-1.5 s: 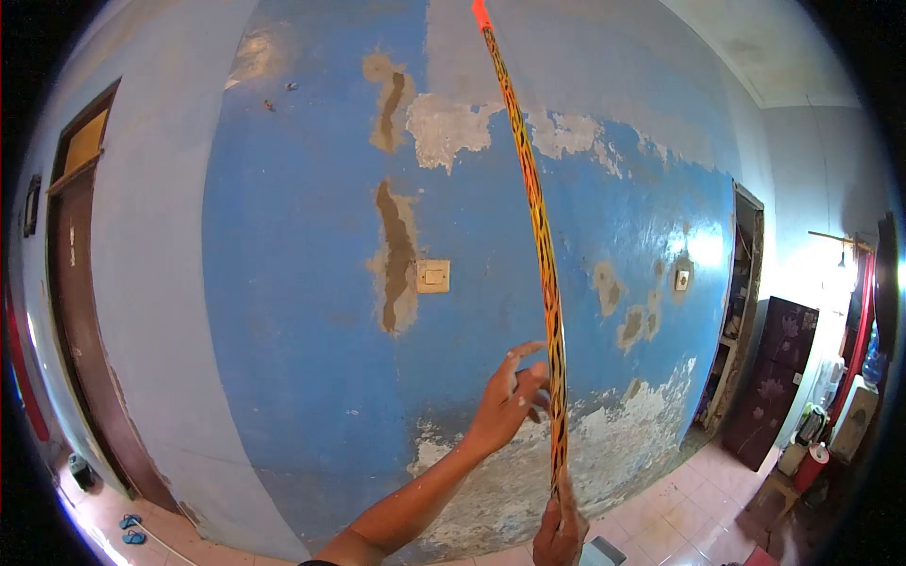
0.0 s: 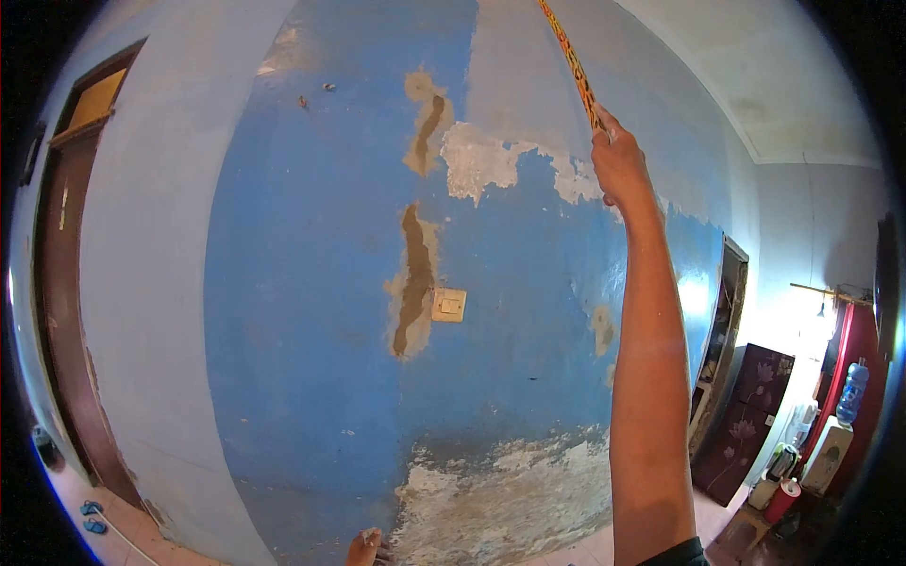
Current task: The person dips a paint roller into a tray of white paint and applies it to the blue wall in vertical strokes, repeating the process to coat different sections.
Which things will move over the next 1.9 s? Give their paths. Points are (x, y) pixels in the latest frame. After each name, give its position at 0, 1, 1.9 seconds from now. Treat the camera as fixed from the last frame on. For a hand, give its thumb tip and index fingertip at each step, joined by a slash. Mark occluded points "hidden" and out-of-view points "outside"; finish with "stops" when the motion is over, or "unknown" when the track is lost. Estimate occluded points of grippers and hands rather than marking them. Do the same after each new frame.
paint roller on a long yellow striped pole: (569, 54) (558, 207) (564, 169)
left hand: (377, 533)/(379, 527) (399, 559)/(397, 557) outside
right hand: (603, 136)/(603, 116) (559, 457)/(575, 423) (579, 398)/(596, 356)

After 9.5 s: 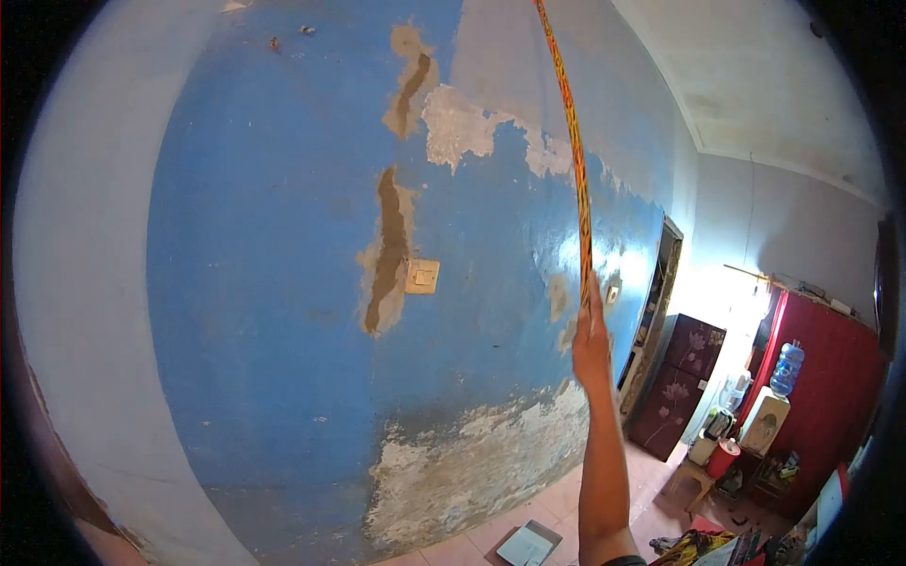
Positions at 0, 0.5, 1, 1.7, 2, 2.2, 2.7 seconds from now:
paint roller on a long yellow striped pole: hidden hidden (572, 182) (565, 253) (610, 212) (619, 185) (541, 258)

